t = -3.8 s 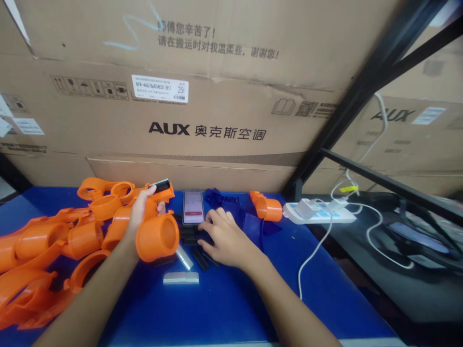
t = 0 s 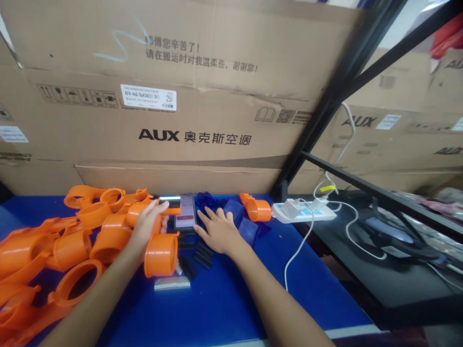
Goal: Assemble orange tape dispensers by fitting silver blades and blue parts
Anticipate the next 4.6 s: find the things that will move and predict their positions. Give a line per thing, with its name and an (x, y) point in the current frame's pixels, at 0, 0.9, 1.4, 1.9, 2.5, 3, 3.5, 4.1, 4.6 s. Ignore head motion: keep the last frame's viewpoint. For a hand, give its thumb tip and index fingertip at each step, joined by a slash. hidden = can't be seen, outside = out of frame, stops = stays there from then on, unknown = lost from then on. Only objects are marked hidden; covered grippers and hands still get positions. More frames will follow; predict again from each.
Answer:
orange tape dispenser body: (161, 241) (161, 241) (168, 247) (169, 247) (170, 247) (179, 246) (173, 247) stops
small blue plastic clip: hidden hidden (199, 207) (198, 206) (198, 207) (193, 207) (189, 213) stops
left hand: (169, 202)/(165, 209) (169, 202)/(165, 209) (176, 206)/(173, 212) (176, 207)/(173, 213) (177, 207)/(174, 213) (178, 207)/(179, 214) (182, 212)/(179, 215) (184, 213)/(183, 216) (184, 216)/(185, 212)
right hand: (195, 224)/(199, 211) (201, 212)/(199, 204) (194, 213)/(195, 198) (198, 207)/(195, 210) (202, 206)/(200, 202) (195, 215)/(191, 199) (192, 218)/(190, 217) (194, 222)/(191, 224) (195, 217)/(192, 218)

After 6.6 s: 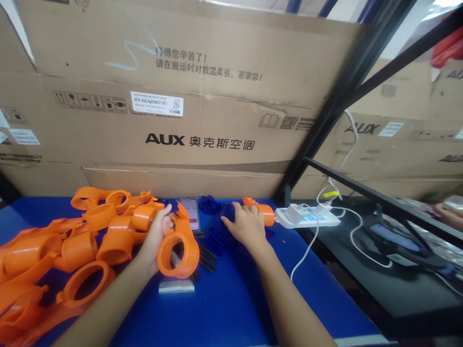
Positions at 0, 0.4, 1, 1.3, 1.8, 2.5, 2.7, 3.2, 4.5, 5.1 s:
orange tape dispenser body: (179, 244) (180, 245) (181, 257) (181, 266) (201, 228) (194, 219) (192, 214) (193, 213) (186, 235) (203, 221)
small blue plastic clip: (173, 205) (173, 206) (179, 215) (184, 218) (185, 222) hidden hidden hidden hidden hidden
curved blue plastic cover: (229, 213) (228, 212) (204, 206) (211, 211) (213, 219) (208, 221) (202, 224) (202, 225) (192, 213) (210, 205)
left hand: (173, 204)/(184, 213) (174, 205)/(185, 211) (181, 210)/(195, 209) (186, 217)/(200, 215) (189, 223)/(182, 206) (188, 227)/(182, 199) (193, 226)/(182, 204) (191, 223)/(178, 211) (181, 211)/(181, 206) (188, 228)/(189, 203)
right hand: (225, 215)/(234, 204) (233, 206)/(230, 200) (207, 218)/(210, 195) (211, 219)/(216, 196) (204, 225)/(201, 206) (199, 233)/(202, 204) (199, 232)/(199, 209) (199, 233)/(196, 211) (186, 236)/(192, 202) (205, 212)/(206, 198)

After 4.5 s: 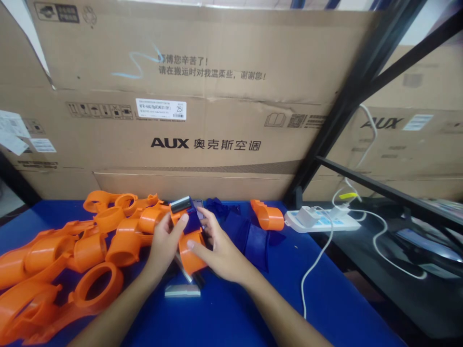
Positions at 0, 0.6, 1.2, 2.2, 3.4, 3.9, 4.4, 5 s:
orange tape dispenser body: (190, 239) (207, 226) (203, 229) (180, 231) hidden (154, 218) stops
orange tape dispenser body: (151, 219) (151, 219) (152, 217) (146, 212) (148, 212) (202, 238) (176, 231) (176, 230)
curved blue plastic cover: (197, 216) (214, 208) (212, 211) hidden hidden hidden hidden hidden
left hand: (186, 214)/(186, 209) (192, 232)/(193, 206) (157, 219)/(151, 208) (151, 215)/(158, 205) (155, 214)/(160, 206) (201, 214)/(202, 204) (181, 205)/(181, 208) (180, 204)/(179, 204)
right hand: (190, 240)/(197, 205) (209, 216)/(211, 201) (206, 216)/(208, 204) (191, 217)/(184, 213) (181, 198)/(181, 196) (209, 198)/(207, 201) (198, 253)/(203, 246) (186, 283)/(190, 283)

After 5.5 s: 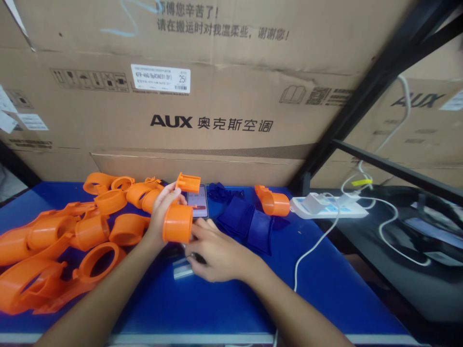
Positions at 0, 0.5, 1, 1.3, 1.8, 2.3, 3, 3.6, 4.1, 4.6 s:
orange tape dispenser body: (179, 213) (199, 234) (189, 233) (187, 232) (186, 230) (176, 223) (177, 223) (178, 223) (178, 223) (192, 232)
silver metal blade: (182, 263) (213, 200) (220, 192) (219, 191) (219, 194) (195, 254) (200, 231) (195, 248) (196, 243) hidden
left hand: (182, 187)/(181, 188) (196, 200)/(193, 198) (193, 197)/(193, 195) (192, 196)/(192, 196) (192, 194)/(191, 196) (180, 185)/(182, 193) (183, 186)/(183, 191) (184, 185)/(183, 192) (183, 185)/(184, 192) (193, 196)/(192, 194)
right hand: (193, 257)/(194, 261) (221, 195)/(217, 199) (228, 189)/(224, 189) (227, 189)/(224, 189) (221, 194)/(226, 199) (197, 252)/(210, 244) (205, 228)/(209, 230) (198, 242)/(201, 246) (200, 217)/(205, 224) (222, 193)/(219, 192)

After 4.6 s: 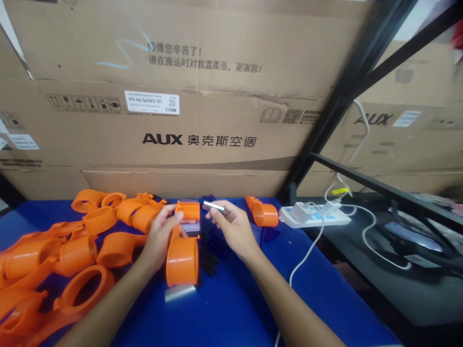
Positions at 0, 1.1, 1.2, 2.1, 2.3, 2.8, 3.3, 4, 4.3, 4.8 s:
orange tape dispenser body: (182, 248) (186, 254) (187, 250) (191, 251) (179, 250) (175, 246) (172, 241) (190, 255) (191, 256) (184, 263)
silver metal blade: (213, 206) (211, 210) (208, 205) (193, 207) (191, 206) (183, 200) (179, 198) (189, 206) (192, 208) (188, 218)
black plastic strip: hidden hidden hidden hidden hidden hidden (201, 241) (203, 212) (198, 212) (198, 222)
left hand: (183, 211)/(183, 209) (189, 217)/(188, 212) (187, 214)/(187, 210) (191, 217)/(187, 214) (186, 212)/(185, 217) (177, 207)/(176, 212) (175, 205)/(172, 212) (190, 219)/(185, 211) (192, 221)/(187, 211) (192, 218)/(193, 221)
right hand: (211, 207)/(208, 206) (209, 212)/(207, 211) (212, 208)/(211, 202) (208, 215)/(200, 210) (207, 221)/(205, 223) (200, 239)/(199, 237) (199, 241)/(200, 239) (207, 220)/(203, 206) (207, 220)/(201, 208) (201, 224)/(194, 214)

